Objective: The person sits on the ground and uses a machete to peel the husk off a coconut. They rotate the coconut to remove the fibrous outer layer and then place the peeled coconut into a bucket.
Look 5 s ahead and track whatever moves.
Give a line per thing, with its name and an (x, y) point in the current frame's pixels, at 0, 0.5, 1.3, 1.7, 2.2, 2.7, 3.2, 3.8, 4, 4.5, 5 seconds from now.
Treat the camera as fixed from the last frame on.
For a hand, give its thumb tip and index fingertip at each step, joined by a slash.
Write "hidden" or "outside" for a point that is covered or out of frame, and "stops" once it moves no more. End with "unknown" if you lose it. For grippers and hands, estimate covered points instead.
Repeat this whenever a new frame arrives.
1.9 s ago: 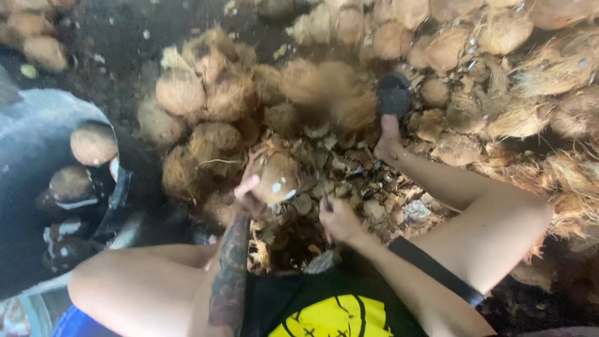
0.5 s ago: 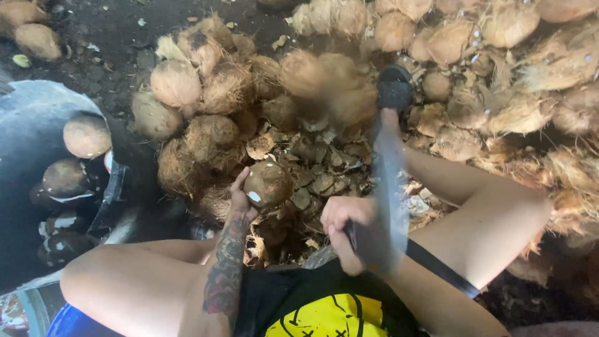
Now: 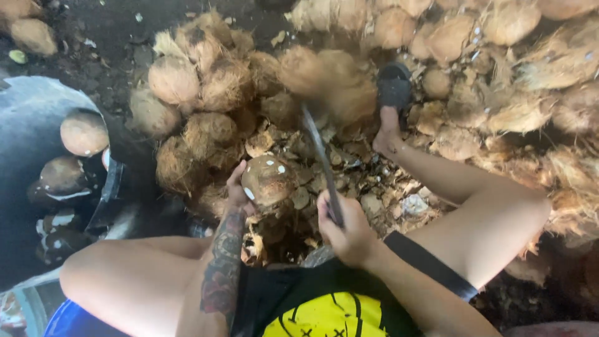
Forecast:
machete: (323, 164) (296, 198) (293, 199) (298, 197) (385, 253) (353, 177) (312, 170) (318, 175) (388, 217) (319, 191) (317, 200)
left hand: (246, 160)/(270, 161) (242, 166)/(263, 162) (259, 164)/(265, 167) (256, 162)/(267, 167) (257, 165)/(265, 162) (250, 163)/(258, 160) (241, 166)/(257, 156) (247, 161)/(272, 158) (260, 173)/(267, 169) (253, 166)/(267, 162) (246, 167)/(266, 162)
right hand: (320, 218)/(322, 223) (309, 237)/(312, 236) (311, 233)/(310, 233) (316, 224)/(316, 218) (318, 228)/(320, 230) (320, 222)/(325, 229) (316, 218)/(316, 219) (318, 219)/(318, 220) (327, 236)/(333, 242) (312, 240)/(316, 231) (316, 228)/(318, 233)

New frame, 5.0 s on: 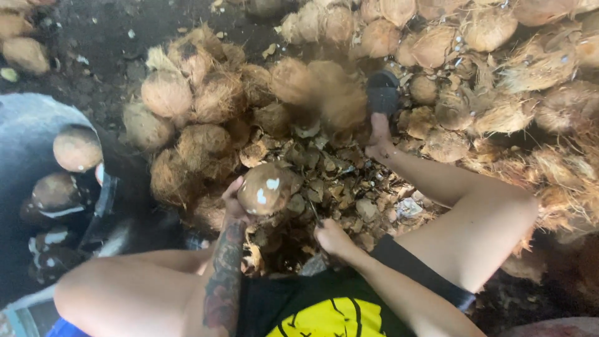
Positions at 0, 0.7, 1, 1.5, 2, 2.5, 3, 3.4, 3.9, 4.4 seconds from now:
shelled brown coconut with white patches: (265, 189) (261, 186) (261, 189) (266, 179) (257, 177) (263, 180) (256, 186) (262, 189) (258, 181) (264, 195)
machete: (313, 206) (317, 189) (378, 265) (322, 178) (309, 182) (291, 202) (355, 206) (306, 212) (320, 250) (311, 174)
left hand: (241, 175)/(262, 169) (240, 164)/(267, 163) (241, 172)/(259, 174) (246, 170)/(259, 161) (224, 171)/(247, 155) (242, 172)/(254, 165) (227, 177)/(252, 165) (239, 175)/(256, 171) (233, 170)/(255, 168) (234, 180)/(261, 175)
right hand: (313, 234)/(314, 239) (319, 211)/(319, 226) (311, 239)/(313, 244) (313, 237)/(313, 240) (312, 225)/(313, 229) (302, 243)/(303, 244) (313, 260)/(322, 269) (304, 235)/(307, 240) (304, 247)/(309, 247) (314, 220)/(317, 223)

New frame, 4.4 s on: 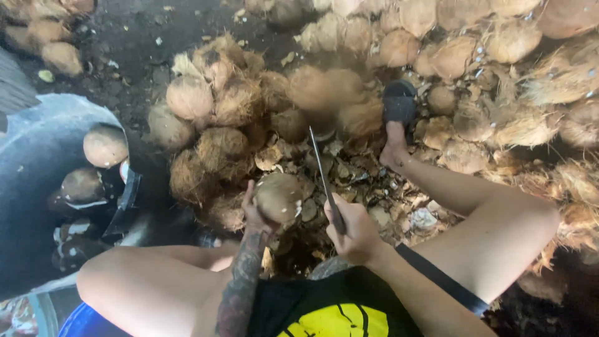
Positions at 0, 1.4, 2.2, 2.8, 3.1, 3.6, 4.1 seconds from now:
shelled brown coconut with white patches: (278, 198) (282, 203) (282, 205) (284, 198) (285, 205) (279, 183) (282, 185)
machete: (325, 178) (316, 208) (303, 217) (306, 242) (317, 204) (336, 185) hidden
left hand: (249, 181)/(275, 177) (279, 175)/(283, 178) (282, 178)/(284, 186) (277, 175)/(285, 186) (283, 181)/(288, 187) (258, 170)/(275, 165) (278, 163)/(278, 157)
right hand: (326, 224)/(329, 227) (330, 242)/(327, 227) (323, 250)/(320, 230) (320, 249)/(323, 233) (329, 239)/(328, 218) (339, 212)/(352, 188) (287, 173)/(293, 156)

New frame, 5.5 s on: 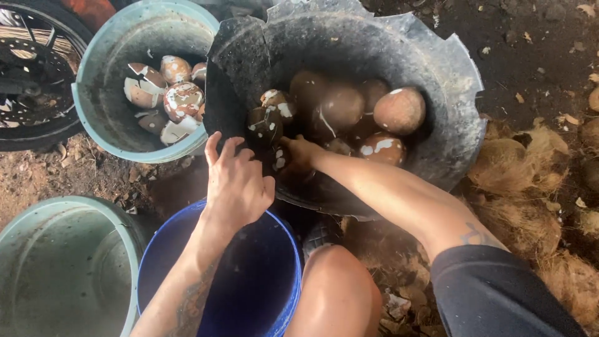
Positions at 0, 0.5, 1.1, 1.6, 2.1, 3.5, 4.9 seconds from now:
hairy brown coconut: (508, 279) (508, 279) (508, 279) (508, 279) (508, 279) (520, 297) outside
left hand: (258, 185)/(256, 179) (260, 186)/(259, 183) (256, 167)/(251, 165) (307, 138)/(314, 130) (575, 316)/(564, 291) (505, 290)/(502, 263) outside
right hand: (281, 175)/(278, 145) (286, 186)/(275, 158) (359, 163)/(355, 147) outside outside (517, 288)/(546, 284) outside

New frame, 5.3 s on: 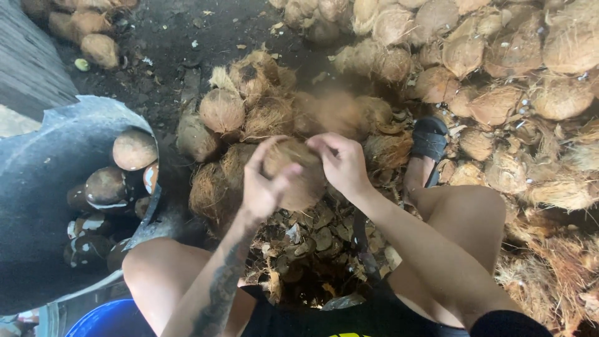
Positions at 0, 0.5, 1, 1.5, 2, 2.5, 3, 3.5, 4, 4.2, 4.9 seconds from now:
hairy brown coconut: (294, 174) (293, 167) (293, 175) (289, 164) (301, 169) (298, 177) (297, 168) (308, 177) (313, 191) (322, 190) (322, 175)
tuft of coconut husk fiber: hidden (320, 137) (319, 144) (308, 128) (309, 130) (311, 139) (322, 135) (327, 137) (342, 159) (335, 142) (351, 151)
left hand: (301, 163)/(287, 134) (300, 167)/(276, 135) (317, 179)/(284, 144) (300, 157)/(264, 136) (311, 166)/(274, 148) (310, 178)/(281, 151) (303, 181)/(281, 138) (318, 201)/(297, 146) (305, 186)/(301, 141) (314, 165)/(315, 157) (310, 138)/(329, 141)
right hand: (308, 143)/(305, 142) (303, 145)/(303, 141) (303, 145)/(305, 144) (309, 136)/(307, 137) (314, 133)/(304, 138) (307, 145)/(305, 142) (305, 142)/(309, 133) (318, 145)/(316, 149) (328, 136)/(302, 143) (314, 137)/(320, 159) (387, 109)/(361, 140)

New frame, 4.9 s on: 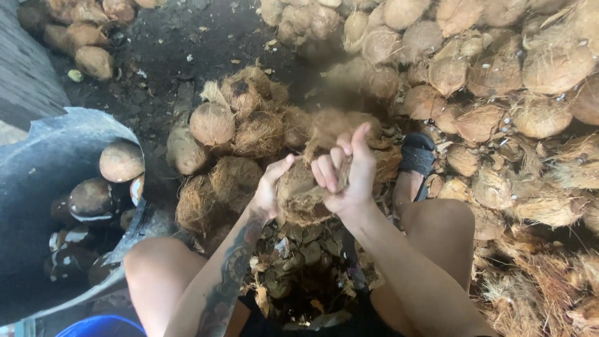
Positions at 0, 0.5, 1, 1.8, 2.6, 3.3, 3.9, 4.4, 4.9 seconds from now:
hairy brown coconut: (303, 193) (297, 207) (302, 201) (297, 214) (301, 219) (291, 212) (294, 227) (309, 211) (297, 209)
tuft of coconut husk fiber: (335, 168) (330, 168) (330, 165) (339, 168) (346, 170) (317, 182) (292, 186) (355, 131) outside
left hand: (296, 154)/(316, 158) (293, 156)/(322, 169) (298, 180)/(311, 176) (308, 217)/(304, 184) (309, 217)/(310, 182) (294, 197)/(292, 175) (317, 231)/(308, 202) (312, 216)/(310, 176) (267, 248)/(287, 192)
right hand: (370, 129)/(345, 158) (350, 138)/(335, 175) (314, 157)/(321, 134) (364, 142)/(342, 178) (378, 143)/(347, 181) (297, 209)/(297, 168) (292, 194)/(293, 187) (371, 130)/(385, 117) outside

